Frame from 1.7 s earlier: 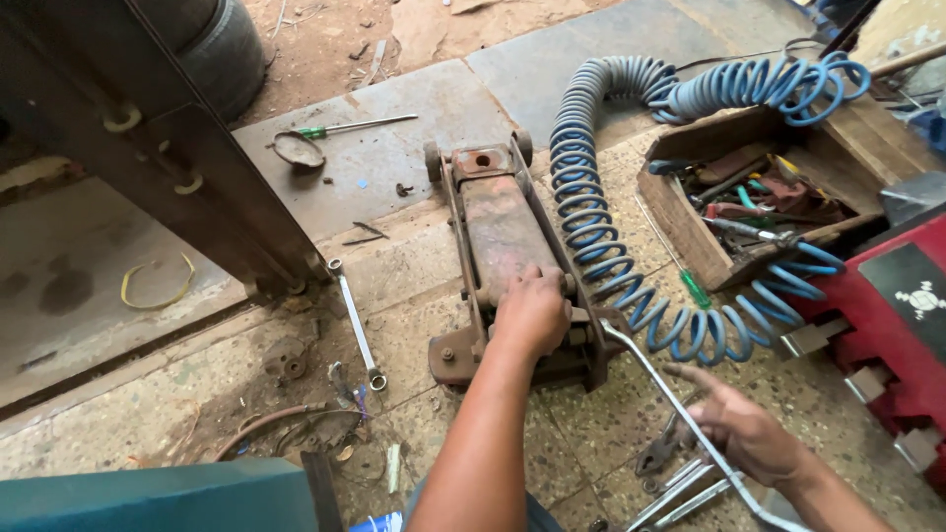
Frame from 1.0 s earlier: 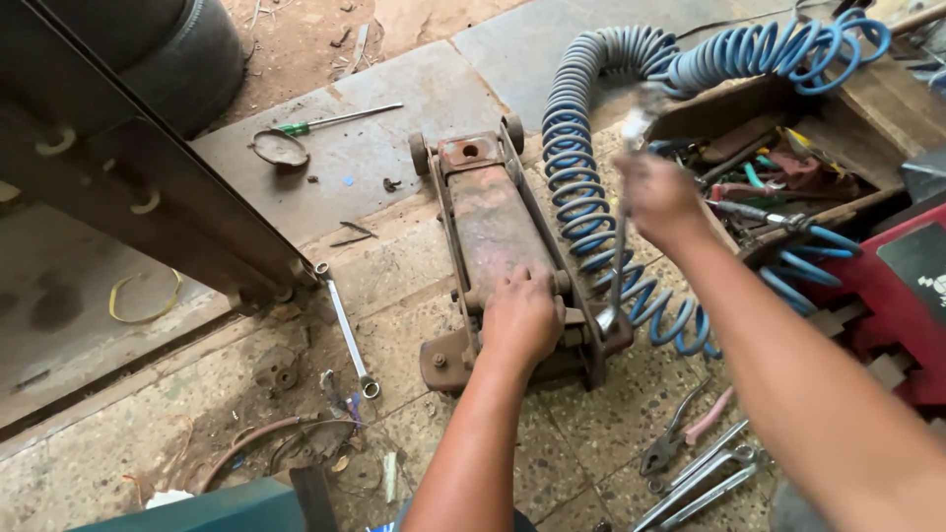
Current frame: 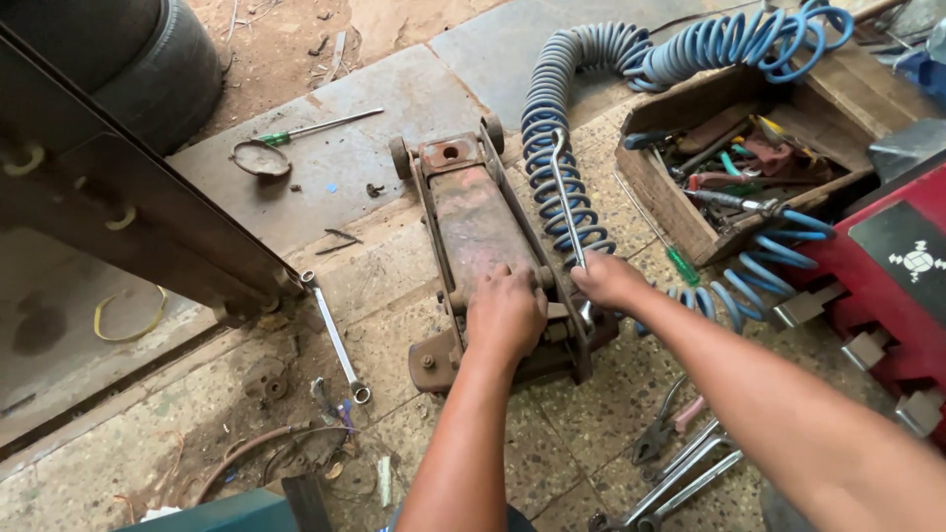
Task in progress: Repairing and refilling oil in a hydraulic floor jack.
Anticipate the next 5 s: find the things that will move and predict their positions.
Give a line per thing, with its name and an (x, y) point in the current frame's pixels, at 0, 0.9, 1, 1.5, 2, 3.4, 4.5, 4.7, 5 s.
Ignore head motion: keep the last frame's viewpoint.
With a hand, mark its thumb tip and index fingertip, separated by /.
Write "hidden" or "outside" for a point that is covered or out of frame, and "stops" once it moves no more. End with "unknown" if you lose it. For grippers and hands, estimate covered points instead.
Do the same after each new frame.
rusty hydraulic floor jack: (488, 254) (488, 254) (488, 254) (488, 254) (488, 254) (484, 251) (421, 144) (403, 121) (393, 96)
long offset ring wrench: (571, 222) (726, 252) (729, 315) (692, 422) (696, 418) (577, 209) (489, 160) (466, 130) (459, 104)
left hand: (540, 294)/(527, 279) (543, 294)/(528, 278) (542, 295)/(528, 279) (541, 294)/(527, 280) (543, 297)/(528, 279) (524, 272)/(521, 267) (409, 116)/(405, 119) (377, 97)/(373, 101) (365, 64)/(361, 68)
right hand: (575, 270)/(583, 271) (640, 286)/(649, 292) (638, 302)/(644, 309) (623, 351)/(627, 350) (625, 347)/(631, 347) (564, 245)/(566, 246) (483, 171)/(489, 179) (460, 149)/(466, 153) (452, 115)/(458, 123)

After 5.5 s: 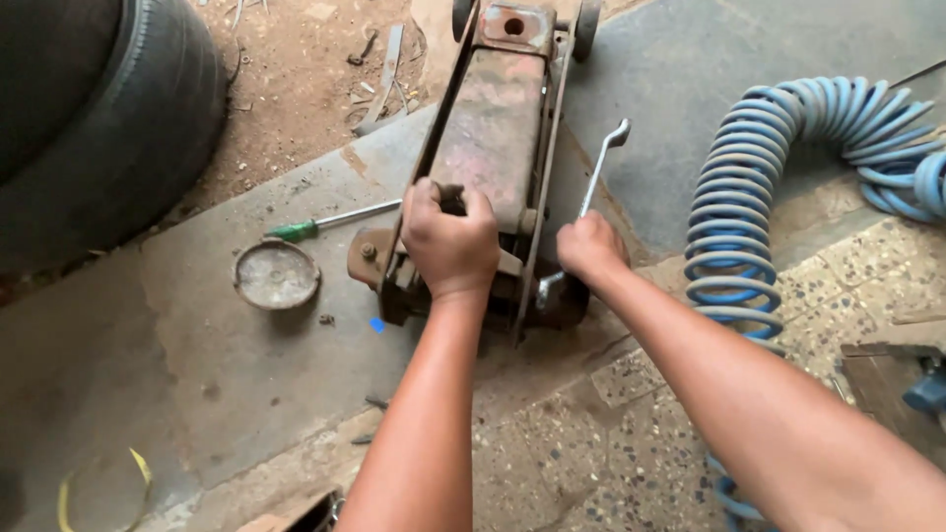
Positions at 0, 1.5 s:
rusty hydraulic floor jack: (480, 170) (521, 119)
long offset ring wrench: (582, 211) (571, 234)
right hand: (572, 231)/(580, 231) (563, 255)/(574, 252)

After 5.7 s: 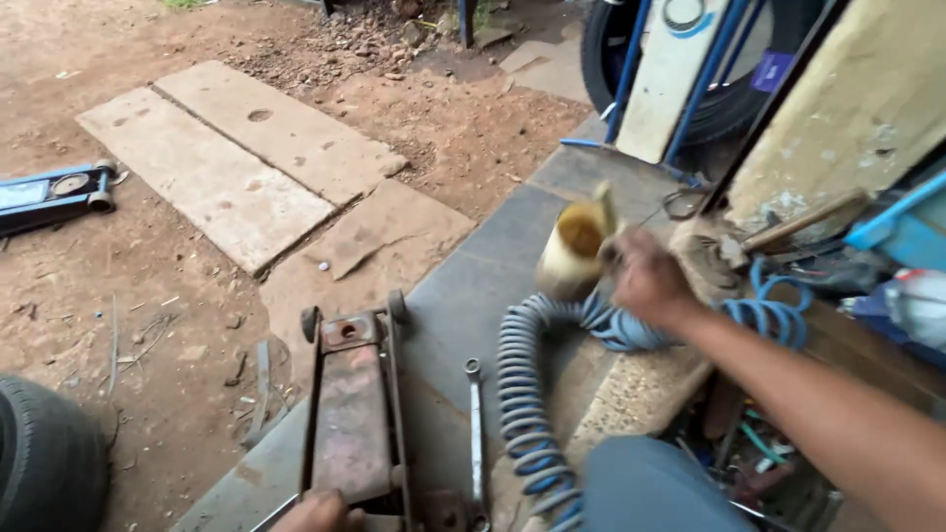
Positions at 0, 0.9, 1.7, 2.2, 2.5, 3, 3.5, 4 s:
rusty hydraulic floor jack: (355, 436) (340, 435) (334, 408) (329, 409) (332, 407) (334, 405) (343, 393) (340, 396)
yellowish oil cup: (576, 248) (434, 424) (437, 426) (454, 397) stops
left hand: (352, 515)/(329, 512) (357, 514)/(347, 507) (328, 461)/(328, 448) (325, 454)/(329, 442) (327, 453)/(330, 442) (328, 452)/(330, 446) (335, 446)/(329, 449) (344, 449)/(328, 450)
right hand: (616, 258)/(614, 245) (439, 449)/(437, 442) (445, 411)/(447, 390) (464, 386)/(471, 367) (439, 379)/(443, 366) (451, 379)/(451, 364) (482, 392)/(493, 378) (523, 435)/(523, 403)

